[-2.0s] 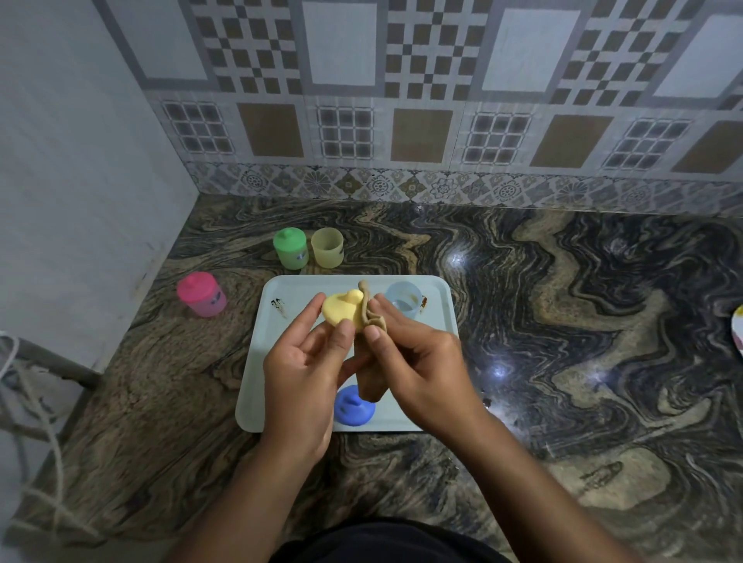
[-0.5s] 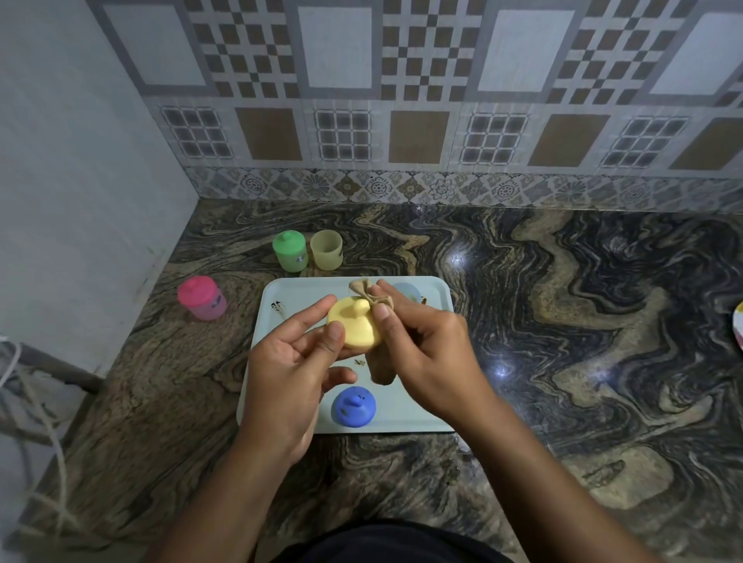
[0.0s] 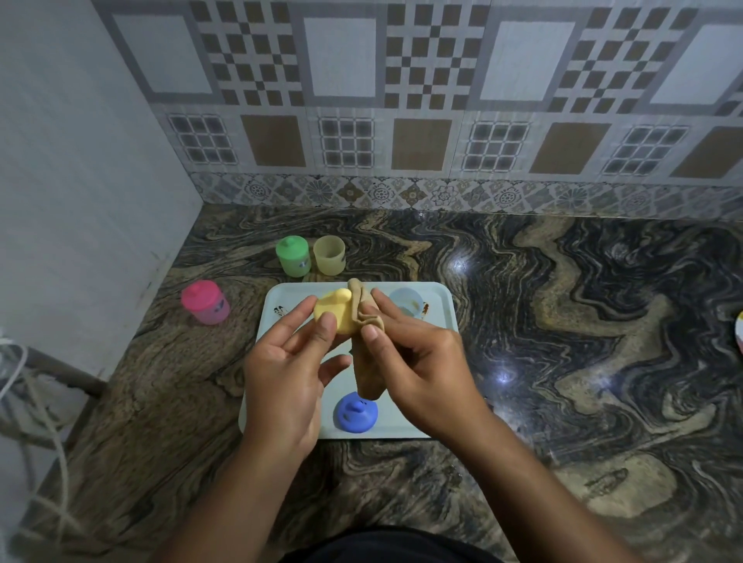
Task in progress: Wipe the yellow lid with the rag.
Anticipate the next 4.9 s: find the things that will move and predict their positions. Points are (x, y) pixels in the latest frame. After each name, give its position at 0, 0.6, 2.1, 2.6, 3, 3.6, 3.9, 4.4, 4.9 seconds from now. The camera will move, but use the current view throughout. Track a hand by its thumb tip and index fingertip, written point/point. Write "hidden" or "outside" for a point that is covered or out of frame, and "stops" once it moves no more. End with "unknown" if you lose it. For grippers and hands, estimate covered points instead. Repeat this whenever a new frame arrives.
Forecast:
yellow sippy lid: (338, 311) (337, 310) (352, 318) (354, 319) (342, 316) (350, 333) (343, 340) (329, 236) (334, 246)
brown rag: (366, 337) (366, 328) (374, 348) (374, 350) (365, 341) (367, 355) (369, 349) (359, 232) (361, 226)
left hand: (332, 319)/(321, 294) (329, 319)/(324, 293) (335, 318)/(337, 296) (340, 325)/(344, 286) (322, 320)/(328, 291) (350, 331)/(348, 310) (337, 329)/(337, 323) (322, 229)/(316, 227) (330, 237)/(324, 237)
right hand: (371, 331)/(356, 311) (373, 321)/(357, 305) (378, 311)/(366, 306) (375, 301)/(356, 298) (368, 304)/(354, 295) (369, 310)/(352, 312) (370, 318)/(363, 301) (357, 244)/(356, 240) (358, 227)/(360, 226)

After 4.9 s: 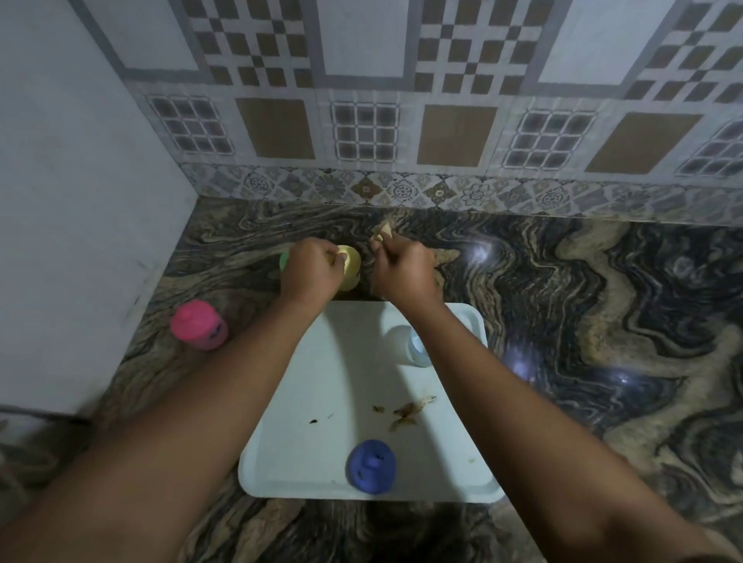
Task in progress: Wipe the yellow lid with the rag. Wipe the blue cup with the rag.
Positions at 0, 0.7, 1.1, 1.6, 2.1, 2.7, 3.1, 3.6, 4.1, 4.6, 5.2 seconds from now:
brown rag: (381, 241) (380, 251) (387, 237) (443, 296) (462, 376) (462, 352) (452, 372) (427, 396) (423, 404) (429, 405) (421, 403)
translucent blue cup: (417, 348) (417, 348) (417, 348) (417, 348) (435, 349) (441, 368) (417, 393) (404, 432) (402, 433) (401, 426) (404, 427)
left hand: (344, 253)/(336, 251) (348, 260)/(353, 245) (350, 247)/(353, 216) (403, 273)/(409, 244) (420, 360)/(425, 344) (418, 340)/(426, 334) (404, 343)/(406, 328) (397, 366)/(405, 368) (388, 382)/(390, 384) (381, 367)/(390, 378) (389, 376)/(396, 378)
right hand: (378, 245)/(379, 241) (382, 247)/(381, 244) (390, 236)/(388, 256) (456, 266)/(444, 258) (469, 353)/(456, 347) (476, 348)/(470, 322) (397, 423)/(447, 340) (384, 454)/(437, 371) (393, 453)/(435, 378) (388, 460)/(436, 374) (384, 450)/(427, 378)

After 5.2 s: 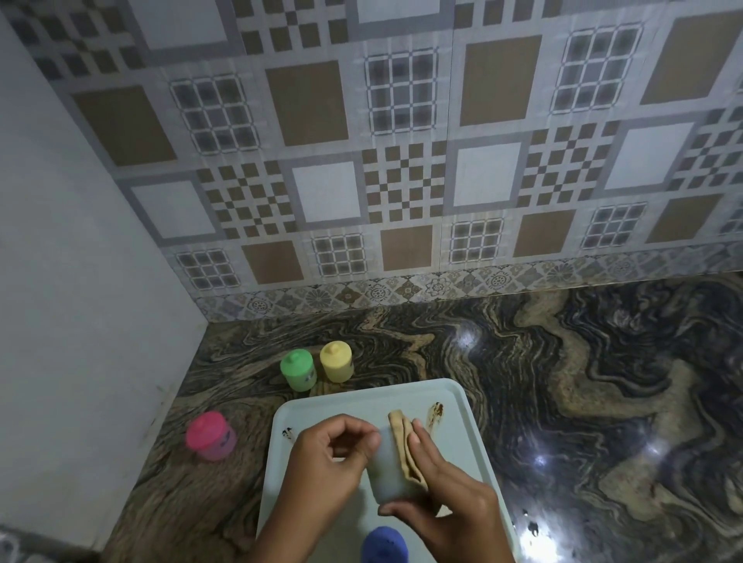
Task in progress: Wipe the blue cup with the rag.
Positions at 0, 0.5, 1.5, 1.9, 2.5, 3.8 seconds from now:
brown rag: (404, 450) (403, 452) (438, 428) (431, 417) (444, 415) (444, 416)
translucent blue cup: (389, 467) (387, 471) (409, 427) (401, 425) (409, 413) (408, 411)
left hand: (377, 435)/(381, 433) (376, 433)/(382, 434) (386, 396)/(391, 390) (390, 389)/(393, 382) (378, 393)/(387, 388) (382, 383)/(390, 373)
right hand: (379, 499)/(406, 428) (377, 507)/(396, 433) (397, 470)/(420, 411) (392, 463)/(424, 409) (399, 451)/(413, 442) (403, 448)/(430, 398)

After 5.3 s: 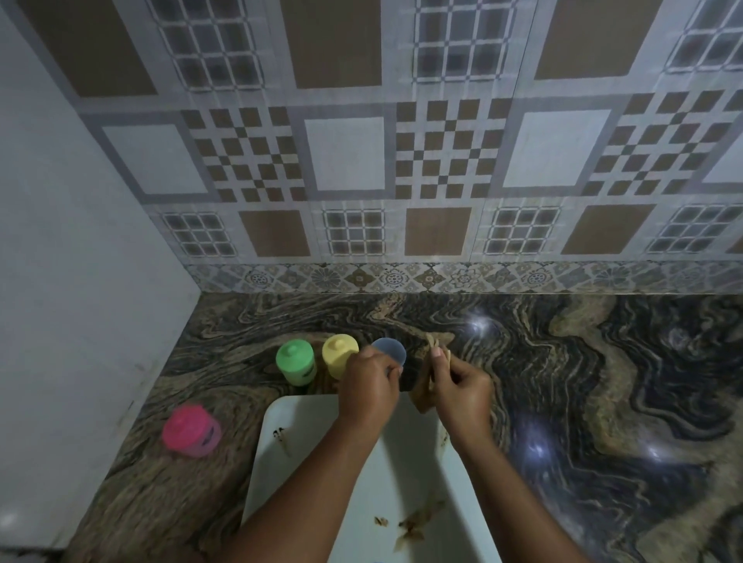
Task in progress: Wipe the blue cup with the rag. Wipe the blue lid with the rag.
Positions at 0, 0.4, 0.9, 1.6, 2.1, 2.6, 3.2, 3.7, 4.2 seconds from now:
brown rag: (424, 377) (426, 378) (433, 499) outside outside outside outside (405, 558) (406, 560)
translucent blue cup: (389, 354) (387, 355) (388, 378) stops
blue sippy lid: outside outside outside outside outside (379, 532) outside (371, 540) (372, 544)
left hand: (395, 367)/(398, 368) (397, 366)/(393, 355) (385, 483)/(386, 473) outside outside/(382, 551) (365, 543)/(387, 517) outside/(405, 539) outside/(349, 498) (363, 559)/(360, 505)
right hand: (440, 349)/(440, 390) (442, 351)/(438, 390) (443, 451)/(452, 504) outside outside/(399, 554) outside/(400, 526) (425, 548)/outside (409, 561)/(387, 550) (416, 555)/(389, 534)

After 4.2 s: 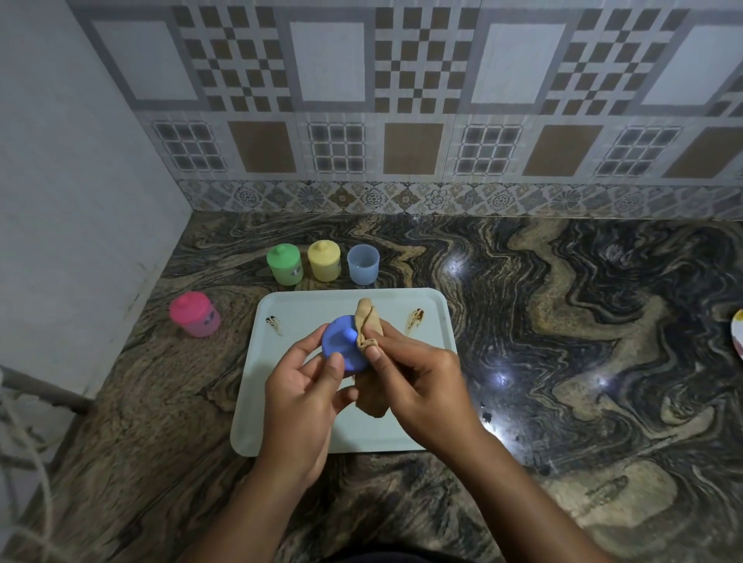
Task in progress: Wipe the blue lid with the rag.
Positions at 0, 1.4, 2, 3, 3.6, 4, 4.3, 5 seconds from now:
brown rag: (369, 348) (372, 364) (380, 371) (382, 377) (375, 370) (379, 356) (383, 353) (371, 349)
blue sippy lid: (345, 342) (347, 334) (359, 342) (360, 341) (354, 339) (349, 331) (353, 328) (343, 323)
left hand: (339, 355)/(337, 325) (337, 343)/(331, 316) (334, 342)/(343, 316) (357, 353)/(340, 312) (346, 351)/(335, 312) (340, 342)/(332, 312) (339, 338)/(331, 314) (333, 337)/(326, 311)
right hand: (376, 346)/(358, 331) (377, 339)/(366, 327) (385, 335)/(374, 327) (386, 332)/(376, 323) (381, 329)/(371, 323) (379, 332)/(367, 329) (388, 314)/(379, 316) (372, 315)/(361, 309)

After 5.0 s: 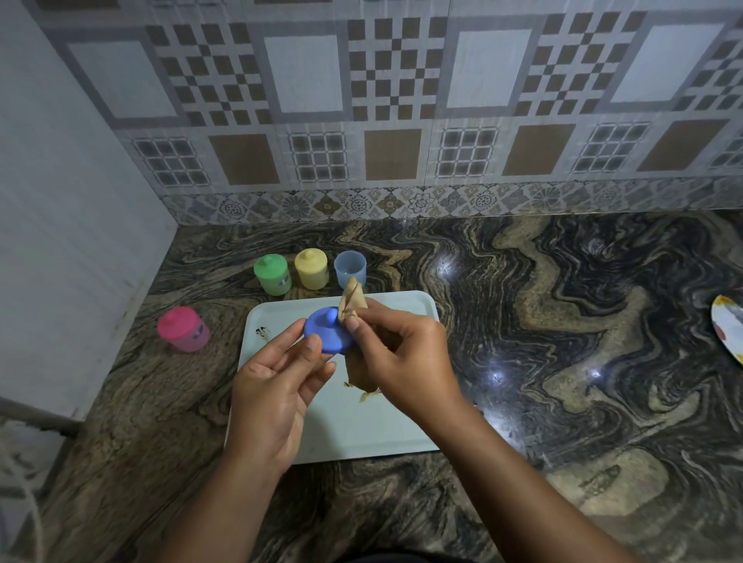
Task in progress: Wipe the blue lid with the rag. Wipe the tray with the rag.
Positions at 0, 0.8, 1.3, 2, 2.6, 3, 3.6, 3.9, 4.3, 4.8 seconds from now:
brown rag: (358, 354) (370, 374) (377, 277) (385, 255) (393, 282) (370, 308) (329, 364) (316, 363) (324, 369) (348, 358)
blue sippy lid: (329, 330) (355, 349) (331, 306) (354, 261) stops
left hand: (319, 344)/(311, 319) (349, 345)/(347, 332) (325, 299)/(325, 293) (350, 254)/(346, 253) (350, 247)/(344, 228) (347, 286)/(347, 275) (314, 322)/(325, 322) (292, 313)/(301, 317) (279, 331)/(288, 328) (306, 333)/(310, 332)
right hand: (356, 320)/(346, 315) (370, 317)/(361, 316) (377, 300)/(377, 273) (385, 266)/(382, 253) (397, 254)/(394, 264) (378, 274)/(376, 280) (352, 353)/(367, 357) (336, 368)/(343, 361) (360, 338)/(356, 325) (375, 322)/(370, 317)

